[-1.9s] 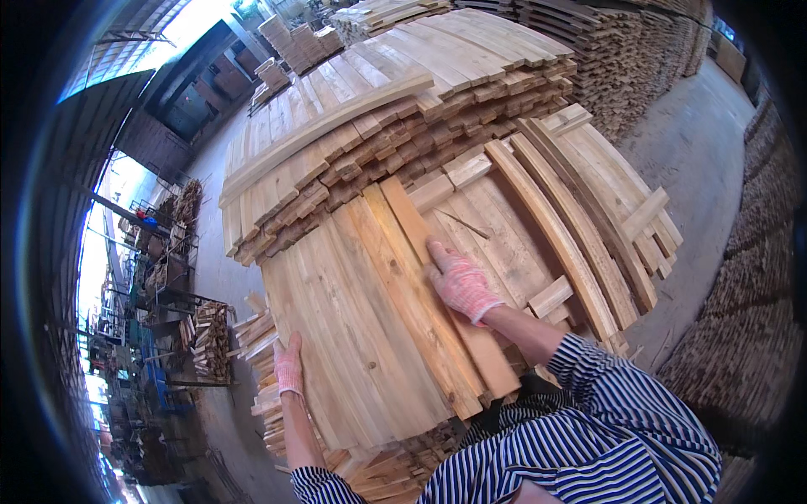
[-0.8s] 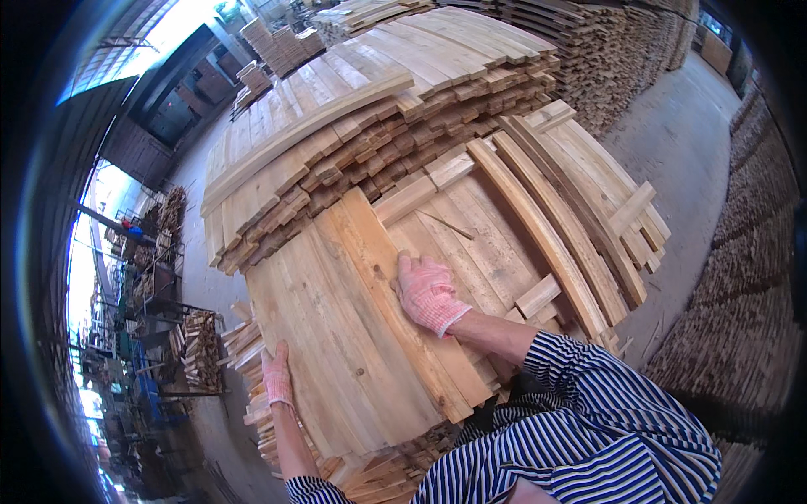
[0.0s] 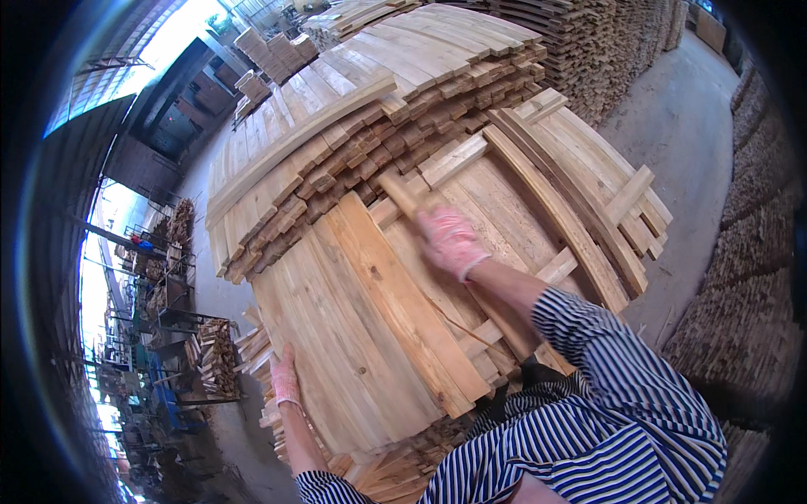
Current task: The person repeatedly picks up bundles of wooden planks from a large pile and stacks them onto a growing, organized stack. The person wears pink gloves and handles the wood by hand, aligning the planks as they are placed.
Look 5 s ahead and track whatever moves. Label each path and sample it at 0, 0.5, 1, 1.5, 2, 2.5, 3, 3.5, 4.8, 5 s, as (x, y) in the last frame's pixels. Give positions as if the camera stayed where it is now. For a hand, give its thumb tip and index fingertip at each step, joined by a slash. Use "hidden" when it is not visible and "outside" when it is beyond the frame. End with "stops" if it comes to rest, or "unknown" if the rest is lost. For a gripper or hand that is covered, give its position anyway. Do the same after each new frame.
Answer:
curved wooden plank: (456, 261) (434, 283) (434, 283) (434, 283) (434, 283) (434, 283) (434, 283) (434, 283) hidden hidden
curved wooden plank: (561, 214) (568, 205) (460, 285) (446, 282) (446, 282) (446, 282) (446, 282) (446, 282) hidden hidden
curved wooden plank: (574, 199) (574, 199) (574, 199) (574, 199) (490, 260) (453, 274) (453, 274) (453, 274) hidden hidden
brownish curved wooden plank: (584, 193) (584, 193) (584, 193) (584, 193) (584, 193) (584, 193) (585, 194) (487, 260) hidden hidden
left hand: (289, 343)/(281, 345) (287, 346)/(279, 347) (289, 336)/(283, 337) (287, 337)/(281, 334) (287, 338)/(284, 337) (291, 338)/(290, 337) (287, 337)/(279, 332) (289, 336)/(283, 334) (291, 329)/(274, 329) (284, 411)/(266, 418)
right hand: (429, 232)/(430, 219) (529, 190)/(527, 167) (424, 262)/(432, 234) (497, 205)/(499, 191) (469, 220)/(468, 207) (502, 182)/(507, 166) (549, 179)/(552, 155) (457, 230)/(461, 209) (419, 242)/(403, 218) (417, 242)/(399, 221)

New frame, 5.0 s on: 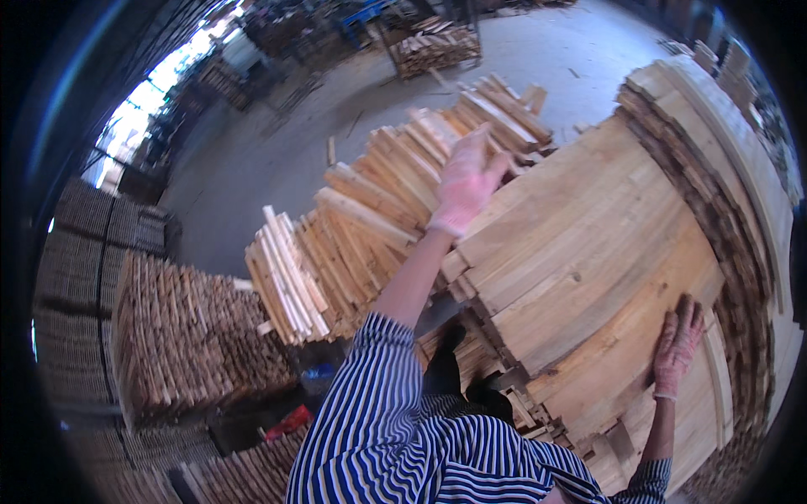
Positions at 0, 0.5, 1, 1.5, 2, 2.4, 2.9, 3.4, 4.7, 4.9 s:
bundle of wooden planks: (378, 212) (378, 212) (360, 217) (357, 212) (354, 221) (330, 230) (328, 206) (319, 225) outside (608, 3)
left hand: (495, 160)/(471, 133) (401, 250)/(396, 260) (392, 240)/(374, 259) (393, 252)/(388, 269) (386, 262)/(394, 270) (357, 277)/(368, 279) (345, 240)/(359, 247) (346, 301)/(353, 305) (448, 173)/(432, 107) (539, 172)/(541, 104)
right hand: (672, 314)/(688, 295) (693, 330)/(712, 315) (441, 336)/(450, 332) (415, 257)/(440, 244) (416, 263)/(444, 266) (391, 271)/(414, 278) (377, 236)/(378, 243) (360, 275)/(367, 289) (473, 186)/(605, 81) (603, 210)/(709, 132)

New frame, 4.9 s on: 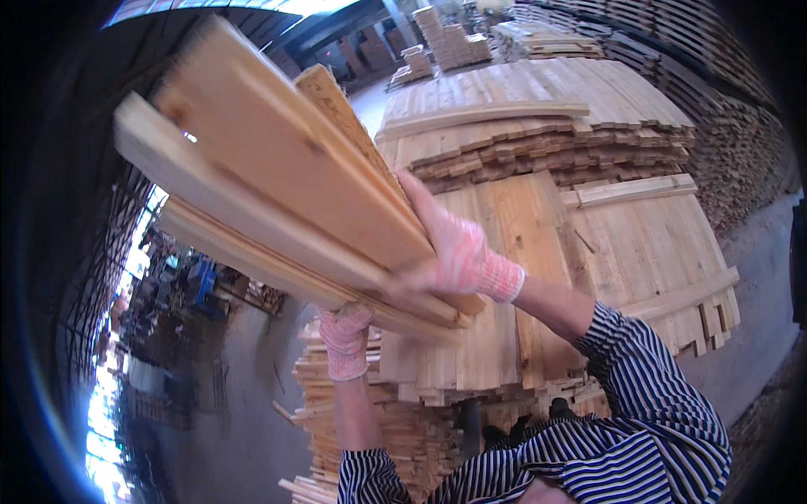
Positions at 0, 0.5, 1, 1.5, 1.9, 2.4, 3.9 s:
bundle of wooden planks: (296, 208) (536, 219) (566, 279) (549, 289) (546, 292) (562, 288) (591, 293)
left hand: (369, 307)/(341, 269) (491, 203)/(493, 192) (538, 243)/(547, 237) (521, 246)/(540, 246) (529, 246)/(538, 246) (549, 242)/(548, 243) (583, 231)/(591, 246)
right hand: (391, 295)/(398, 179) (564, 246)/(572, 203) (662, 254)/(675, 237) (629, 259)/(635, 233) (645, 246)/(653, 228) (590, 227)/(598, 226) (638, 249)/(631, 239)

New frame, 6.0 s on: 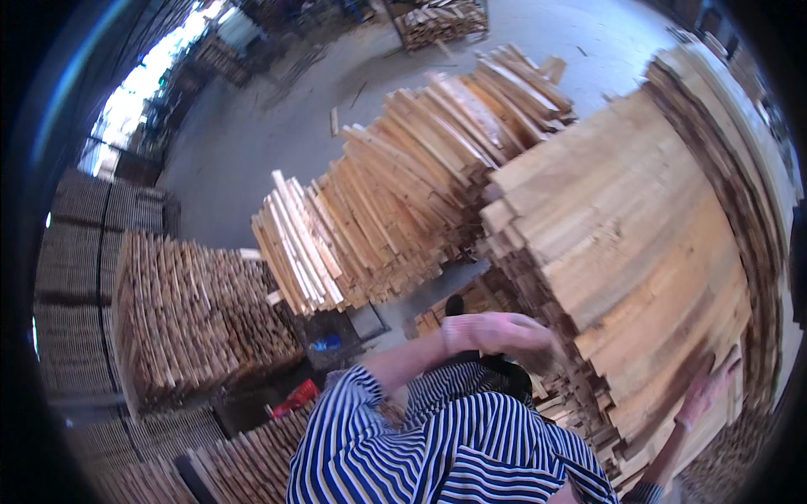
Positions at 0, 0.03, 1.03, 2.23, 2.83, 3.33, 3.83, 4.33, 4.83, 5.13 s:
bundle of pale wooden planks: (300, 239) (300, 239) (298, 251) (328, 226) (358, 117) hidden (775, 213) (727, 419) (700, 397) (700, 386)
left hand: (550, 348)/(567, 354) (511, 328)/(531, 336) (297, 304)/(317, 308) (341, 273)/(356, 269) (372, 177)/(374, 164) (656, 108)/(625, 51) (742, 192)/(741, 173) (702, 299)/(693, 311) (719, 316)/(712, 333) (713, 308)/(713, 329)
right hand: (716, 353)/(735, 346) (717, 345)/(738, 337) (350, 290)/(351, 283) (362, 297)/(382, 276) (357, 204)/(407, 139) unknown

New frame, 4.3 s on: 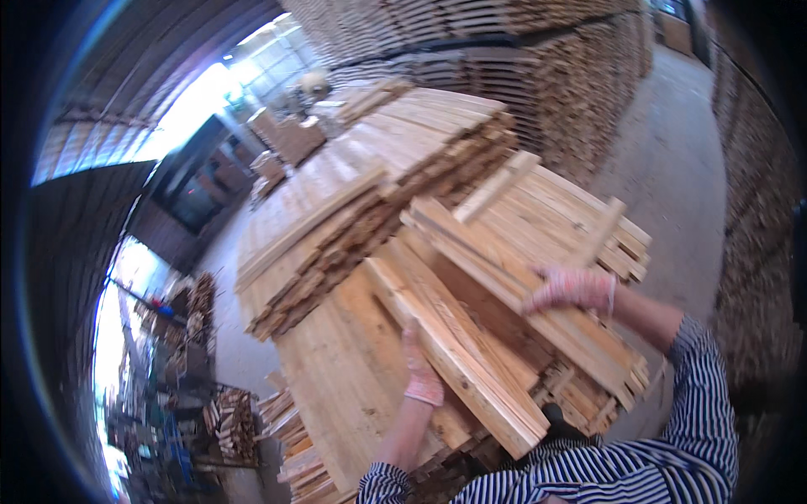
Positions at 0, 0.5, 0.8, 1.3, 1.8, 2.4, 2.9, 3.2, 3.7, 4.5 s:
bundle of pale wooden planks: (456, 346) (481, 306) (474, 309) (473, 309) (471, 311) (471, 310) (500, 294) (510, 278) (498, 297) (501, 265)
left hand: (411, 323)/(434, 310) (428, 281)/(453, 269) (425, 288)/(450, 270) (424, 286)/(450, 266) (424, 286)/(448, 269) (421, 284)/(447, 267) (443, 269)/(462, 257) (466, 252)/(481, 254) (455, 268)/(476, 267) (465, 251)/(481, 249)
right hand: (523, 314)/(520, 274) (567, 221)/(570, 188) (567, 215)/(567, 182) (508, 256)/(506, 239) (554, 222)/(548, 202) (543, 223)/(535, 206) (488, 267)/(485, 240) (507, 243)/(499, 213) (529, 234)/(518, 210) (497, 259)/(491, 231)

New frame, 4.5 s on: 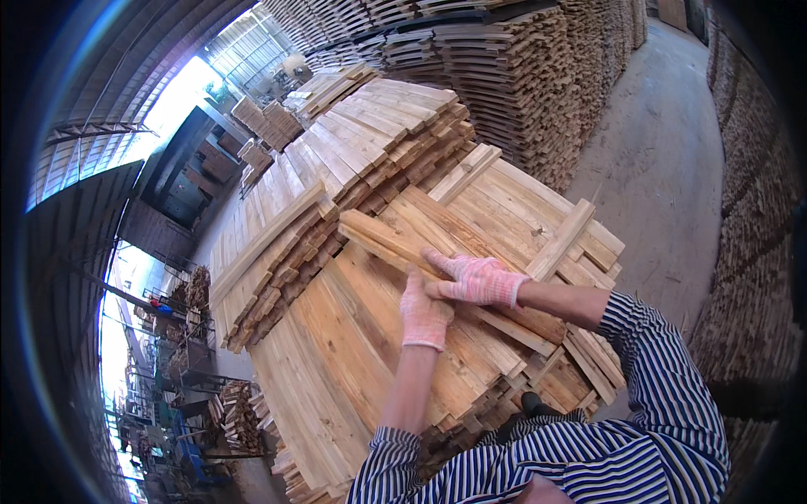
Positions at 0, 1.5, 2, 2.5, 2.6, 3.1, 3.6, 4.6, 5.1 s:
left hand: (406, 266)/(427, 260) outside outside outside outside outside outside outside outside
right hand: (433, 280)/(433, 244) (392, 472)/(377, 472) outside outside outside outside outside outside outside

